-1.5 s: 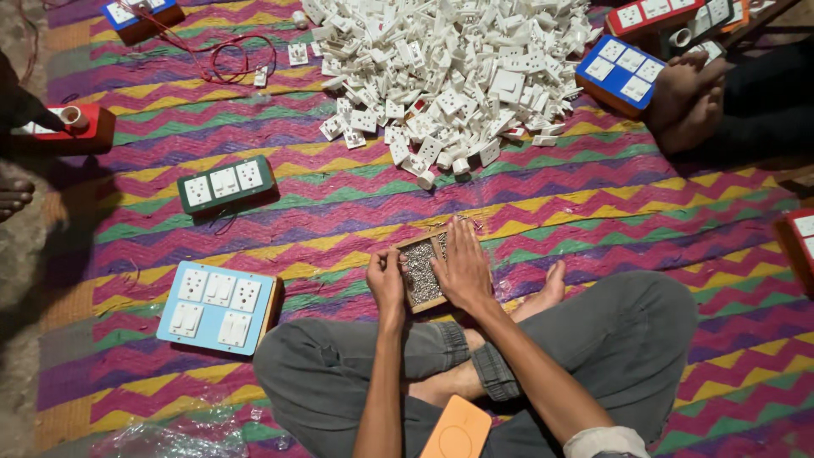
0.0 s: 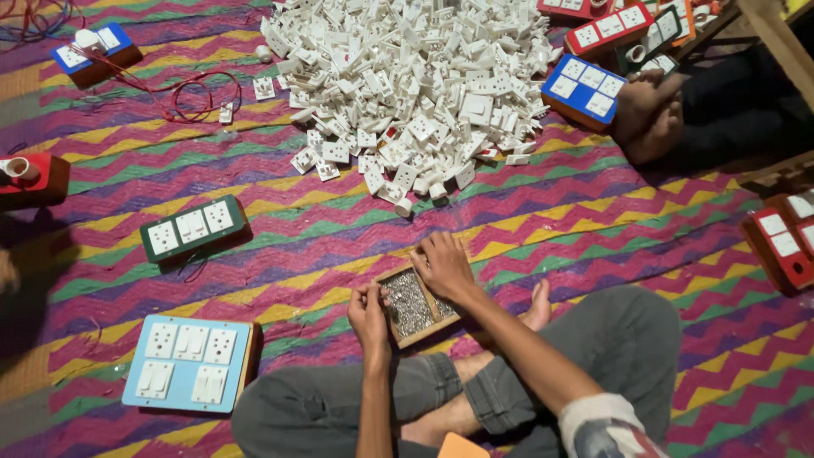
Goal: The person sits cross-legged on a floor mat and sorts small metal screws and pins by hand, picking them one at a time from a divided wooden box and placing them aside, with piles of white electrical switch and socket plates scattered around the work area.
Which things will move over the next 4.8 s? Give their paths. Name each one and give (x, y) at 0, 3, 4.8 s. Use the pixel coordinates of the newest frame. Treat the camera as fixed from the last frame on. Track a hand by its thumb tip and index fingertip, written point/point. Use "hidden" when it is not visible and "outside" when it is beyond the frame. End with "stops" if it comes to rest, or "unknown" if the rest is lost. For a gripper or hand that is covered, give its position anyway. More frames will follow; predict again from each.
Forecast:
left hand: (372, 281)/(376, 288) (368, 326)/(358, 329) (387, 254)/(371, 249)
right hand: (410, 253)/(421, 247) (372, 240)/(375, 229) unknown

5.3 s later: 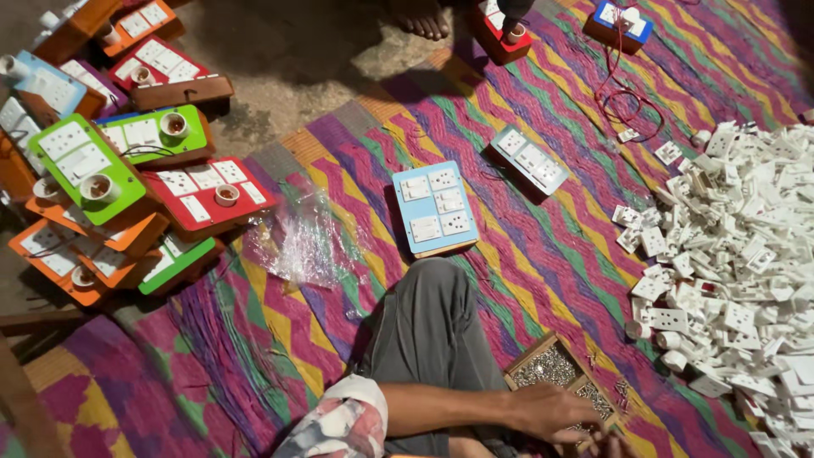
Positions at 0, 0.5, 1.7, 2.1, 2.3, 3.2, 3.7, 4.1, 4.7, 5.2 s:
left hand: (582, 441)/(596, 428) (584, 417)/(589, 402) (590, 406)/(577, 408) (591, 401)/(577, 411) (592, 400)/(577, 411) (584, 401)/(578, 398) (588, 401)/(579, 399) (589, 400)/(579, 405) (586, 396)/(568, 409) (585, 396)/(562, 405)
right hand: (608, 398)/(604, 395) (593, 411)/(589, 405) (588, 412)/(587, 412) (582, 411)/(584, 409) (581, 412)/(583, 410) (578, 415)/(592, 412) (576, 415)/(592, 410) stops

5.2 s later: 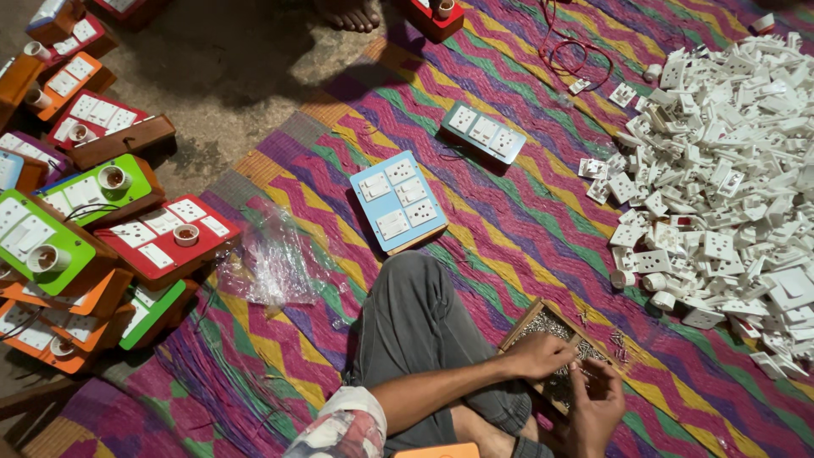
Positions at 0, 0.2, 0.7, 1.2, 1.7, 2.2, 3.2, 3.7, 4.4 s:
small metal screw: (575, 363) (577, 365) (571, 362) (565, 359) (562, 358) (565, 359) (559, 357) (556, 356) hidden
left hand: (582, 353)/(564, 366) (581, 355)/(573, 365) (576, 352)/(560, 368) (566, 350)/(554, 358) (562, 353)/(547, 364) (564, 355)/(548, 369) (556, 355)/(547, 373) (549, 349)/(543, 365) (486, 279)/(481, 264)
right hand: (575, 369)/(589, 361) (576, 369)/(590, 361) (570, 366)/(583, 359) (559, 366)/(573, 363) (557, 368)/(570, 364) (560, 369)/(570, 365) (560, 367)/(569, 366) (555, 367)/(564, 365) (526, 378)/(538, 370)

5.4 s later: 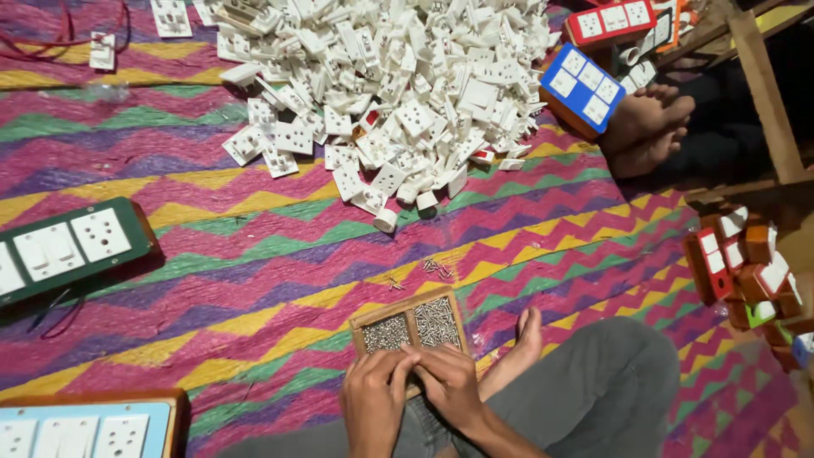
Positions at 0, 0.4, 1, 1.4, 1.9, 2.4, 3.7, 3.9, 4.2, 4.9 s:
small metal screw: (407, 349) (392, 347) (369, 344) (368, 345) (375, 344) (376, 342) (373, 341) (371, 337) (367, 331) (360, 319)
left hand: (407, 359)/(404, 357) (423, 358)/(415, 360) (372, 352)/(386, 359) (374, 351)/(388, 357) (380, 349)/(390, 354) (379, 348)/(390, 355) (377, 348)/(389, 355) (385, 340)/(393, 344) (385, 336)/(379, 319) (364, 317)/(372, 321)
right hand: (411, 364)/(406, 348) (431, 387)/(424, 367) (471, 362)/(469, 353) (448, 374)/(449, 365) (444, 378)/(446, 372) (438, 376)/(442, 369) (446, 385)/(456, 376) (448, 383)/(457, 375) (447, 366)/(446, 353) outside/(795, 263)

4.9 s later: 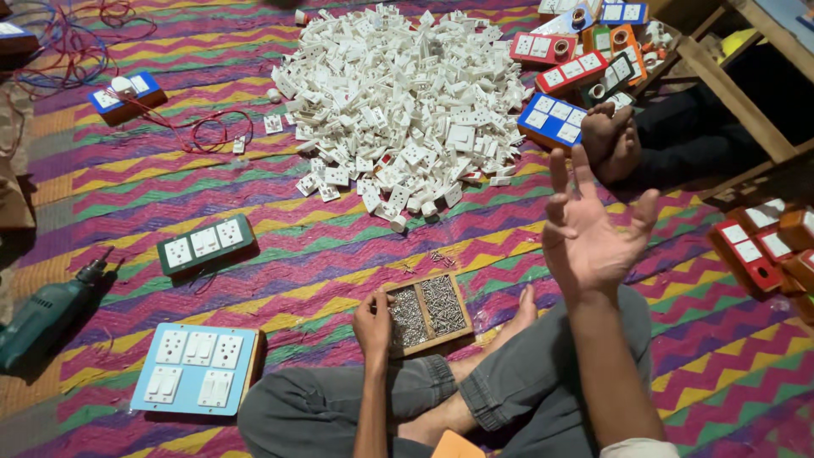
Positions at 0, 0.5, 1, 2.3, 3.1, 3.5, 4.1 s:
left hand: (380, 290)/(390, 299) (383, 290)/(392, 299) (384, 291)/(393, 300) (386, 294)/(394, 303) (387, 284)/(389, 285) (386, 280)/(396, 287) (342, 291)/(384, 273)
right hand: (659, 195)/(582, 156) (643, 214)/(587, 175) (586, 239)/(533, 206) (459, 359)/(384, 346) (432, 259)/(424, 255) (429, 260)/(428, 258) (429, 250)/(434, 245)

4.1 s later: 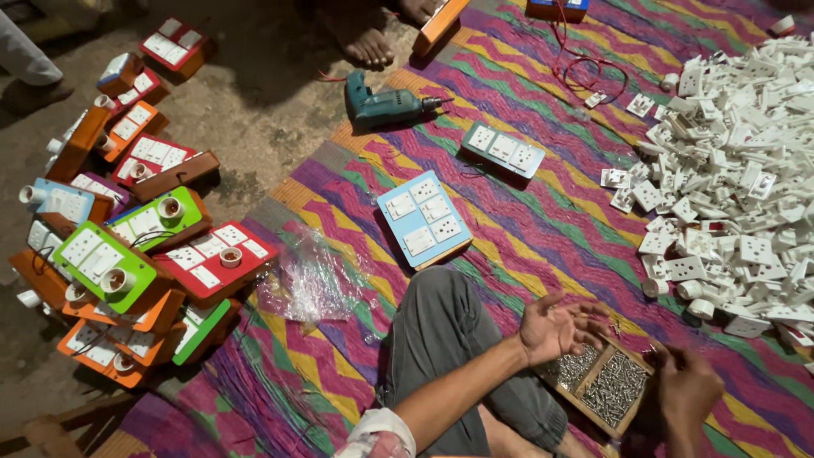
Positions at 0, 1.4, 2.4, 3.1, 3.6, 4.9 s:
left hand: (562, 287)/(608, 314) (625, 413)/(628, 401) (614, 388)/(621, 409) (610, 384)/(614, 401) (608, 379)/(607, 396) (620, 381)/(618, 375)
right hand: (661, 342)/(671, 345) (644, 406)/(639, 412) (621, 394)/(632, 402) (619, 390)/(628, 399) (611, 390)/(622, 394) (626, 396)/(630, 390)

